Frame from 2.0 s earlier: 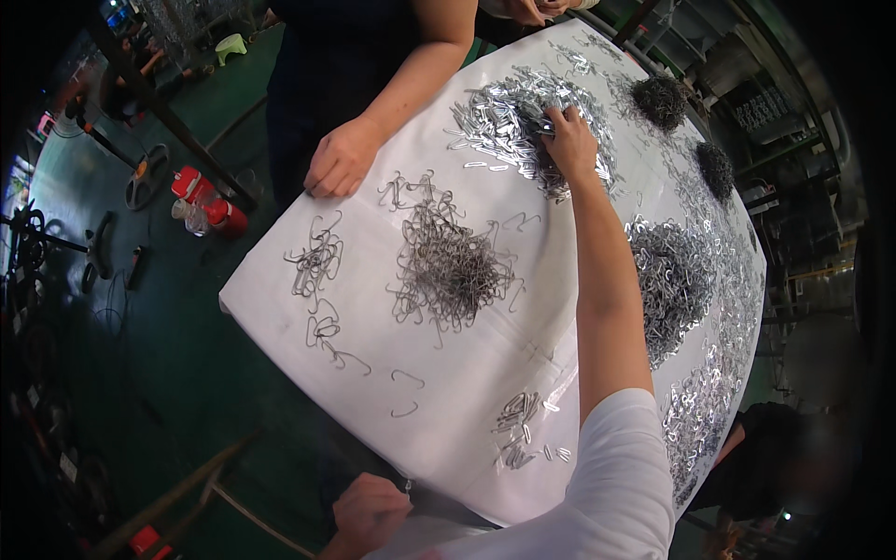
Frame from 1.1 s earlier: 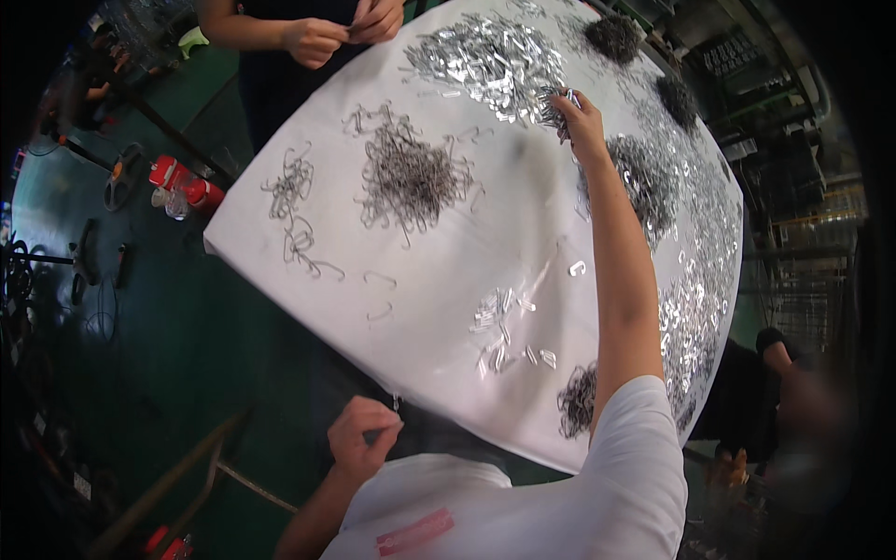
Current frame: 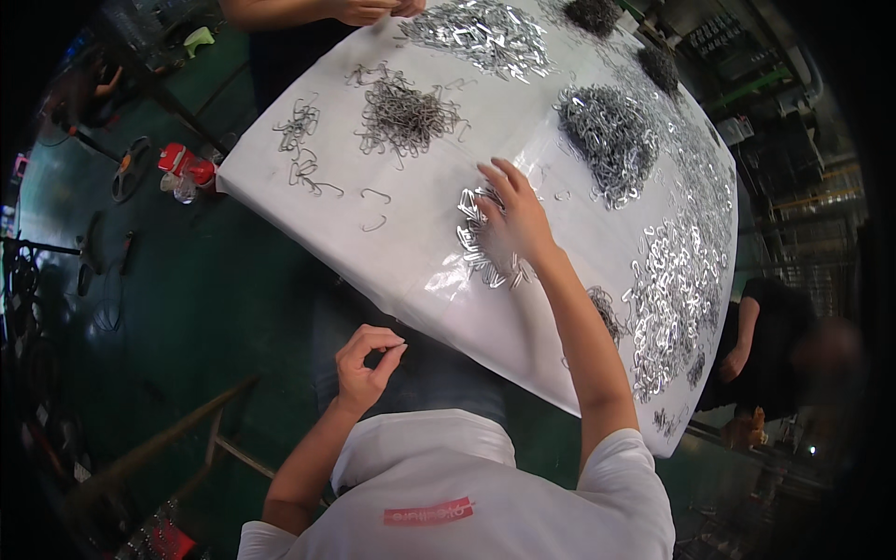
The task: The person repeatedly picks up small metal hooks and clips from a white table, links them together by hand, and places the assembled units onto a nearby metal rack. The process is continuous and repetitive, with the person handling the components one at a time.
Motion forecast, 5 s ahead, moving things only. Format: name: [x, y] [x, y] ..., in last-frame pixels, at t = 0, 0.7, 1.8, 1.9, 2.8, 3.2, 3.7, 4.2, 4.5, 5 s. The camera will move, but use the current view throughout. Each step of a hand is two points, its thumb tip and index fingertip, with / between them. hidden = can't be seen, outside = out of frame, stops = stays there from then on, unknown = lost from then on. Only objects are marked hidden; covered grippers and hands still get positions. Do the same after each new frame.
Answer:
chain of linked hooks and clips: [403, 343] [408, 342] [409, 346] [410, 344] [414, 357] [422, 356] [429, 360] [431, 364] [439, 363] [454, 369]
tangle of dark wire hooks: [409, 116] [430, 114] [449, 130] [469, 117] stops
dark wire hook: hidden hidden hidden hidden [391, 162] [413, 179] [442, 303] [438, 364] [448, 360] [462, 366]
left hand: [400, 346]/[396, 341] [404, 344]/[399, 339] [404, 348]/[399, 342] [407, 349]/[401, 343] [411, 360]/[404, 355] [419, 358]/[414, 352] [425, 362]/[423, 355] [422, 368]/[416, 351] [431, 369]/[427, 353] [487, 263]/[499, 256]
right hand: [479, 200]/[484, 167] [439, 98]/[441, 90] [423, 174]/[422, 149] [396, 173]/[391, 144] [393, 159]/[398, 152] [417, 171]/[416, 170] [449, 311]/[445, 314] [443, 368]/[445, 363] [445, 368]/[451, 363] [457, 373]/[462, 370]

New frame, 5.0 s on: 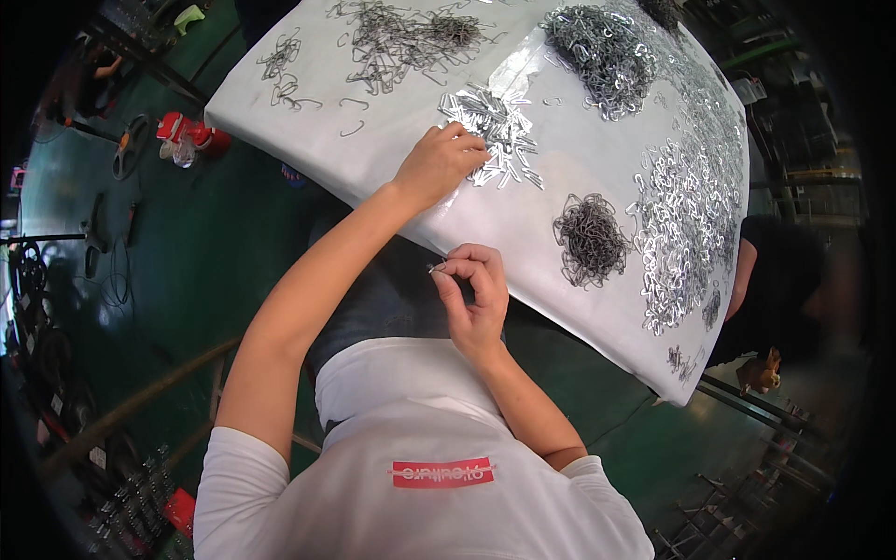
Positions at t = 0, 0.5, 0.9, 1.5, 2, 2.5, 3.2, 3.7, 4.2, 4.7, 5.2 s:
chain of linked hooks and clips: [435, 267] [428, 260] [421, 251] [408, 236] [408, 245] [412, 248] [412, 247] [401, 251] [385, 249] [398, 255] [402, 255]
dark wire hook: [444, 263] [437, 257] [426, 248] hidden hidden hidden hidden hidden hidden hidden hidden
shiny flat clip: [483, 151] [448, 144] [424, 232] [409, 235] hidden hidden hidden hidden hidden hidden hidden
shiny flat metal hook: hidden hidden hidden [506, 155] [506, 149] [654, 313] hidden hidden hidden hidden hidden
dark wire hook: hidden hidden hidden hidden hidden hidden hidden hidden [418, 99] [406, 256] [419, 253]
left hand: [473, 165]/[485, 158] [445, 145]/[447, 143] [418, 230]/[418, 222] [404, 244]/[400, 232] [400, 251]/[397, 241] [394, 238]/[397, 230] [412, 252]/[406, 241] [399, 256]/[392, 246] [384, 254]/[378, 248] [393, 262]/[388, 253] [386, 245]/[390, 232]
right hand: [439, 272]/[443, 267] [434, 264]/[441, 259] [424, 261]/[432, 253] [496, 163]/[500, 153] [501, 149]/[500, 141] [647, 304]/[654, 303] [251, 97]/[253, 93] [327, 65]/[329, 61] [420, 105]/[427, 105] [411, 250]/[413, 249] [417, 255]/[420, 252]

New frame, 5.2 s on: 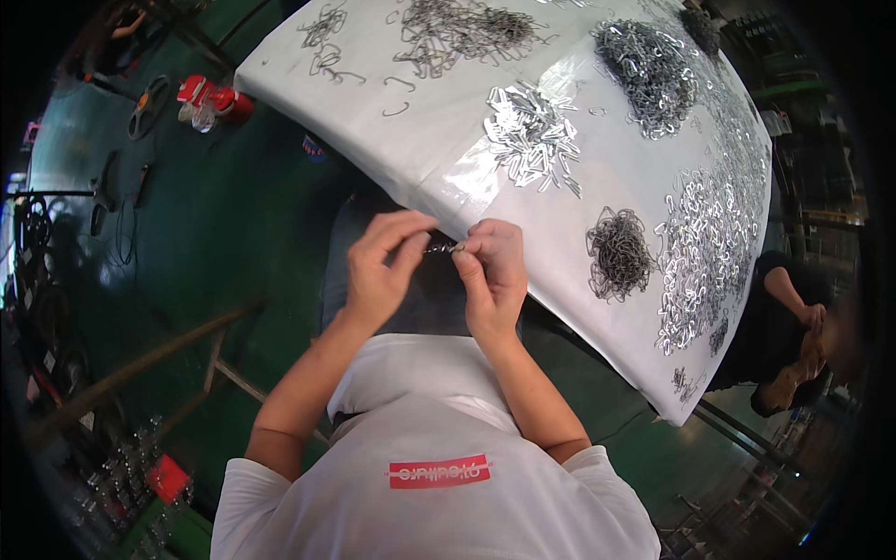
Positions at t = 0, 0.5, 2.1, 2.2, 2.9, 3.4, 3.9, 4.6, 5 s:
chain of linked hooks and clips: [440, 248] [447, 256] [429, 226] [428, 225] [419, 224] [442, 237] [463, 243] [465, 241] [460, 232]
shiny flat clip: hidden [488, 120] [428, 224] [427, 223] [419, 224] [443, 235] [468, 243] hidden hidden
dark wire hook: hidden hidden hidden hidden [443, 67] [461, 224] [483, 242] [469, 239] [464, 231]
shiny flat clip: hidden hidden hidden hidden hidden hidden hidden [483, 130] [470, 201]
left hand: [422, 236]/[428, 222] [482, 128]/[481, 124] [421, 231]/[422, 216] [418, 233]/[420, 218] [411, 233]/[412, 218] [435, 247]/[439, 230] [446, 224]/[452, 202] [474, 136]/[476, 127] [467, 207]/[465, 198]
right hand: [456, 250]/[459, 247] [450, 261]/[454, 258] [439, 236]/[447, 223] [444, 227]/[451, 213] [442, 69]/[447, 66] [465, 226]/[466, 227] [472, 248]/[481, 247] [462, 248]/[472, 245] [460, 241]/[469, 236]

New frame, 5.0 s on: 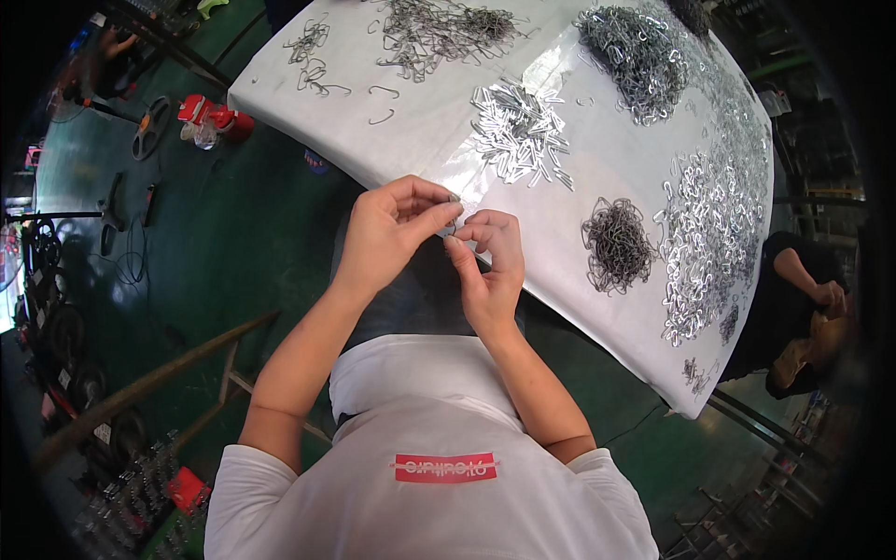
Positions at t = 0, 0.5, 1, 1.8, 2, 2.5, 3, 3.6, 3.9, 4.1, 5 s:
chain of linked hooks and clips: [448, 232] [438, 222] [431, 232] [429, 243] [427, 242] [425, 238] [422, 245] [435, 253] [427, 246] [426, 244] [438, 242]
shiny flat clip: [455, 202] [435, 220] [431, 232] [429, 243] [427, 242] [425, 238] [422, 245] [435, 253] [427, 246] [426, 244] [438, 242]
dark wire hook: hidden hidden [397, 97] [417, 110] [427, 113] [436, 112] [657, 248] hidden hidden hidden hidden
left hand: [451, 207]/[450, 199] [431, 228]/[427, 217] [427, 237]/[420, 226] [425, 248]/[421, 238] [424, 248]/[419, 238] [422, 244]/[417, 233] [419, 254]/[417, 245] [431, 258]/[428, 246] [424, 250]/[421, 238] [423, 249]/[418, 237] [441, 250]/[436, 241]
right hand: [449, 241]/[458, 236] [455, 220]/[462, 213] [424, 70]/[434, 68] [423, 106]/[425, 101] [408, 85]/[411, 81] [433, 128]/[439, 122] [656, 243]/[659, 244] [443, 62]/[445, 61] [452, 48]/[455, 45] [442, 68]/[446, 62] [419, 92]/[418, 84]

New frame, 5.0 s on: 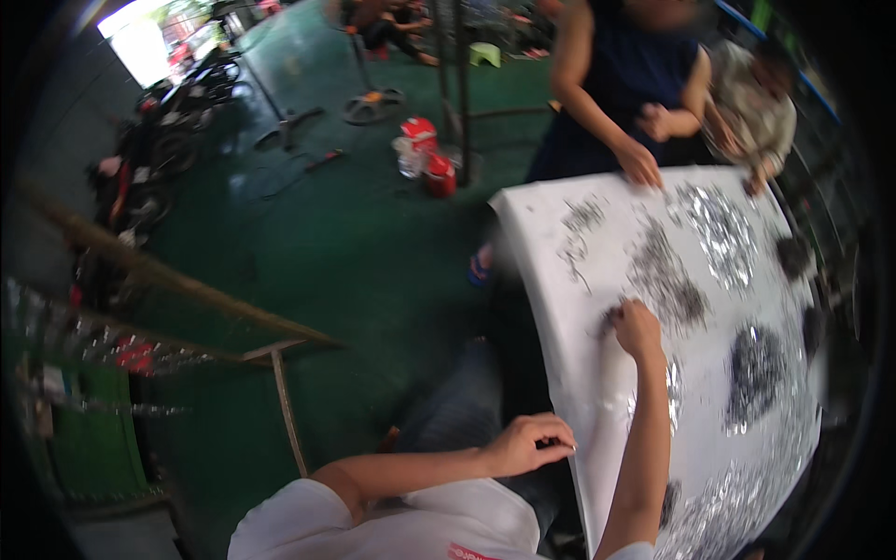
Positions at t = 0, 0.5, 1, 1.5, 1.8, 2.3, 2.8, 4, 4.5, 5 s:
chain of linked hooks and clips: [571, 448] [573, 441] [565, 448] [566, 446] [568, 448] [573, 454] [578, 459] [578, 470] [559, 461] [570, 456]
dark wire hook: hidden hidden [631, 312] [631, 314] [626, 367] [628, 418] [591, 461] [589, 471] [584, 467] [581, 456]
shiny flat clip: hidden hidden hidden hidden hidden hidden hidden hidden [658, 368] [604, 428]
left hand: [568, 454]/[571, 446] [569, 445]/[570, 439] [560, 448]/[564, 443] [560, 447]/[566, 441] [563, 449]/[567, 444] [568, 455]/[574, 450] [573, 460]/[582, 454] [634, 395]/[639, 394] [647, 376]/[653, 372] [603, 428]/[605, 420]
right hand: [617, 319]/[620, 310] [600, 327]/[607, 319] [633, 309]/[636, 308] [630, 317]/[633, 316] [635, 361]/[631, 362] [627, 420]/[630, 421] [594, 463]/[592, 465] [587, 474]/[592, 477] [581, 469]/[586, 472] [575, 459]/[582, 459]

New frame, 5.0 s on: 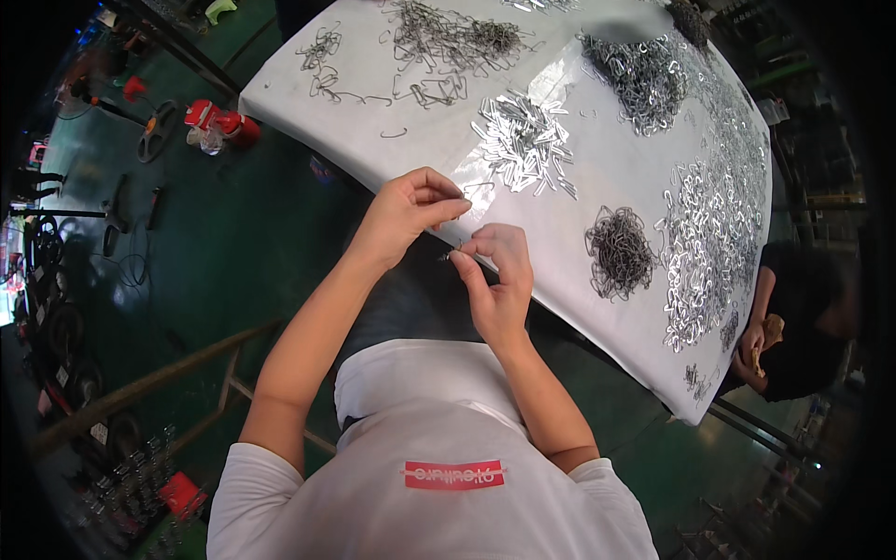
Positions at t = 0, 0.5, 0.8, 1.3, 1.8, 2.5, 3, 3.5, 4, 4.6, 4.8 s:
chain of linked hooks and clips: [448, 256] [450, 242] [449, 241] [447, 246] [458, 248] [443, 250] [442, 245] [427, 229] [443, 241] [446, 252] [448, 249]
shiny flat clip: [466, 203] [456, 224] [449, 241] [447, 246] [457, 246] hidden hidden hidden hidden hidden hidden
dark wire hook: [479, 186] [479, 186] [481, 182] [464, 231] [461, 246] [455, 247] [441, 241] hidden hidden hidden hidden
shiny flat clip: hidden hidden hidden hidden hidden [468, 158] [440, 220] [427, 227] [445, 240] stops
dark wire hook: hidden hidden hidden hidden hidden hidden hidden hidden [401, 96] [431, 104] [457, 176]
left hand: [463, 203]/[463, 194] [449, 229]/[453, 218] [441, 249]/[445, 238] [437, 258]/[443, 241] [444, 241]/[447, 217] [464, 166]/[464, 157] [436, 226]/[436, 216] [424, 235]/[419, 224] [444, 249]/[439, 237] stops
right hand: [457, 255]/[465, 249] [453, 250]/[462, 239] [488, 186]/[490, 181] [469, 237]/[479, 225] [473, 246]/[494, 238] [466, 251]/[481, 256] [453, 244]/[470, 253] [453, 174]/[459, 166] [401, 91]/[413, 83] [430, 115]/[435, 113] [459, 182]/[459, 183]

